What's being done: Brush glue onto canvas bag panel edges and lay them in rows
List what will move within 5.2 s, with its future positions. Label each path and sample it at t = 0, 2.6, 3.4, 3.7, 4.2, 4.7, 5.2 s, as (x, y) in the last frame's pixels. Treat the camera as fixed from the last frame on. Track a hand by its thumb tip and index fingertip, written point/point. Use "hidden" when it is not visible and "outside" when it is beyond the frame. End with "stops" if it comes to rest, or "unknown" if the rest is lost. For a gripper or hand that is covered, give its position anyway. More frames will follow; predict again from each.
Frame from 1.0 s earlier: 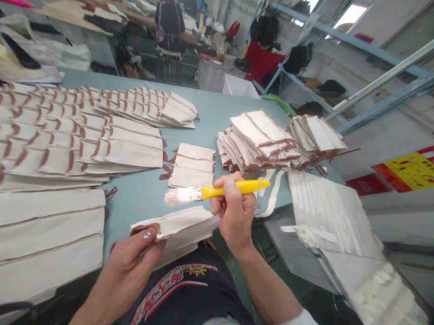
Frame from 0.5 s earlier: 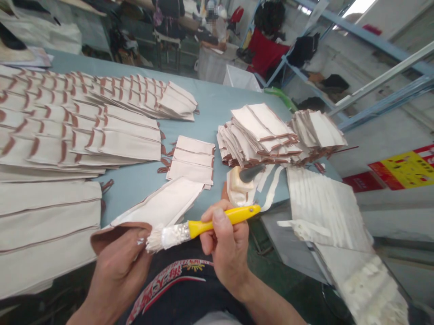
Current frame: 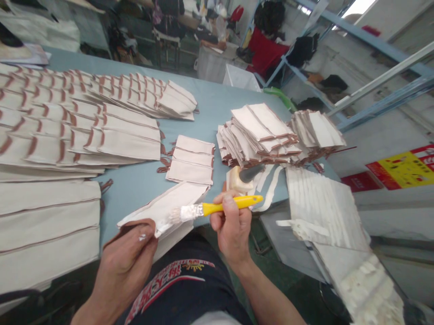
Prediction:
yellow-handled glue brush: (214, 208) (206, 186) (214, 165) (227, 212) (222, 228) (218, 226) (221, 206)
cream canvas bag panel with brown trim: (166, 212) (171, 229) (182, 226) (165, 230) (154, 216) (154, 220) (172, 232)
left hand: (154, 234)/(155, 248) (160, 230)/(150, 207) (170, 241)/(167, 265) (153, 245)/(155, 265) (151, 245)/(155, 266) (151, 244)/(154, 262) (165, 229)/(156, 241)
right hand: (223, 193)/(211, 210) (195, 184)/(186, 179) (211, 159)/(203, 163) (237, 194)/(220, 211) (230, 216)/(212, 232) (227, 210)/(211, 227) (238, 192)/(220, 207)

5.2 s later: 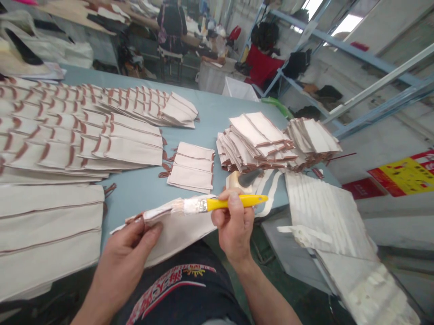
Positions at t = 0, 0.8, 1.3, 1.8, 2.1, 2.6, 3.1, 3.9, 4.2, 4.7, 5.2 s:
yellow-handled glue brush: (218, 203) (204, 213) (205, 252) (207, 240) (211, 218) (212, 182) (226, 188) (211, 223) (214, 204) (209, 195) (210, 191)
cream canvas bag panel with brown trim: (173, 230) (176, 246) (174, 254) (173, 248) (173, 245) (183, 229) (174, 232) (172, 204) (171, 200) (173, 197) (185, 219)
left hand: (166, 226)/(157, 238) (159, 252)/(153, 235) (165, 257)/(153, 236) (165, 257)/(161, 232) (167, 254)/(163, 239) (146, 243)/(157, 241) (171, 243)/(169, 254) (159, 233)/(167, 238) (157, 228)/(168, 232) (161, 214)/(164, 222) (173, 221)/(170, 214)
right hand: (233, 190)/(217, 205) (205, 220)/(191, 219) (192, 262)/(180, 257) (196, 246)/(183, 246) (200, 220)/(187, 216) (207, 175)/(199, 180) (228, 174)/(215, 185) (206, 211)/(198, 217) (211, 195)/(203, 208) (218, 175)/(207, 194) (203, 191)/(196, 192)

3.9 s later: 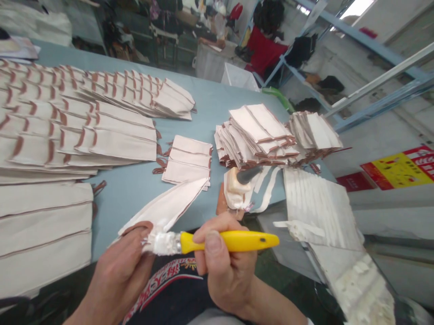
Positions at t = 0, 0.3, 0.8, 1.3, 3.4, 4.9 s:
yellow-handled glue brush: (210, 242) (214, 217) (207, 205) (209, 202) (198, 245) (187, 234)
cream canvas bag panel with brown trim: (166, 209) (165, 206) (167, 203) (180, 228) (172, 222) (61, 225)
left hand: (151, 244)/(160, 251) (149, 237)/(161, 243) (153, 222)/(157, 230) (167, 233)/(164, 223) (153, 232)/(158, 222) outside
right hand: (204, 228)/(194, 234) (211, 208)/(200, 221) (218, 183)/(205, 201) (201, 204)/(192, 203) (191, 247)/(179, 249) (185, 226)/(181, 227)

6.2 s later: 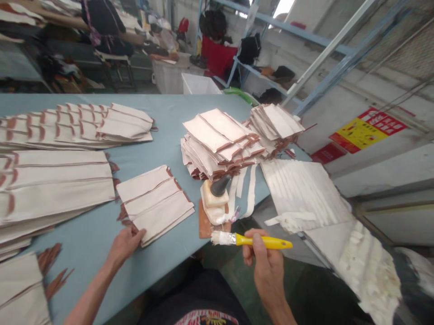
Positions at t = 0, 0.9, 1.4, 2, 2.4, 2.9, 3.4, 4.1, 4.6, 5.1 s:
yellow-handled glue brush: (251, 241) (211, 219) (182, 223) (186, 248) (151, 251) (152, 324) hidden hidden outside outside
cream canvas bag panel with brown trim: (155, 204) (136, 256) (133, 270) (94, 308) outside outside hidden hidden outside outside
left hand: (145, 224)/(140, 226) (115, 281)/(122, 247) (138, 302)/(141, 322) (84, 290)/(93, 270) (87, 318)/(97, 312) outside outside outside outside/(80, 288) (77, 317)/(98, 305)
right hand: (255, 232)/(245, 239) (197, 219)/(196, 217) (165, 235)/(167, 233) (153, 274)/(158, 283) (134, 282)/(119, 301) (194, 307)/(140, 313) unknown

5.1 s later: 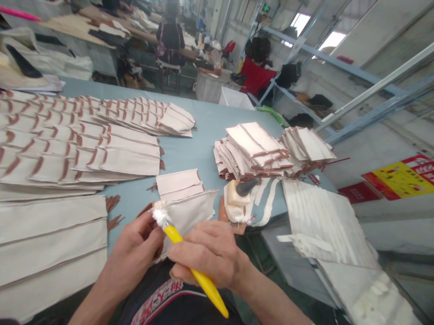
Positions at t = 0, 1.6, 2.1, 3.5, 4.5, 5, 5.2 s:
yellow-handled glue brush: (186, 255) (211, 217) (201, 272) (226, 186) (227, 276) (227, 254) (224, 254)
cream canvas bag panel with brown trim: (186, 217) (164, 217) (167, 217) (189, 226) (177, 230) (177, 239) (178, 240)
left hand: (175, 220)/(175, 225) (153, 247)/(163, 255) (156, 248)/(167, 254) (153, 251)/(153, 240) (164, 257)/(168, 271) (168, 254)/(174, 263) (171, 251)/(176, 260)
right hand: (169, 277)/(164, 261) (214, 198)/(203, 217) (190, 265)/(183, 278) (231, 181)/(216, 182) (231, 265)/(209, 272) (229, 247)/(212, 256) (234, 238)/(216, 254)

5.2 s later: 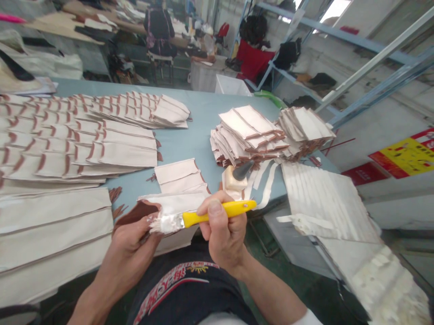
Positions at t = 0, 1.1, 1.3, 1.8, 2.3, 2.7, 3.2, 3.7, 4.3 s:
yellow-handled glue brush: (203, 216) (200, 217) (210, 207) (218, 209) (215, 205) (185, 189) (198, 161) (206, 196) (203, 222)
cream canvas bag panel with brown trim: (170, 215) (169, 237) (170, 238) (173, 237) (176, 237) (168, 237) (171, 213) (178, 223) (166, 208)
left hand: (162, 224)/(168, 231) (160, 221)/(161, 220) (156, 222)/(158, 220) (152, 224)/(151, 222) (154, 227)/(154, 222) (158, 221)/(159, 216) (171, 237)/(164, 245) (161, 222)/(163, 226) (163, 220)/(169, 223)
right hand: (210, 200)/(197, 218) (193, 219)/(185, 227) (207, 206)/(195, 209) (209, 216)/(199, 218) (202, 205)/(190, 206) (179, 195)/(170, 188) (196, 156)/(190, 158) (209, 187)/(201, 197) (202, 216)/(191, 222)

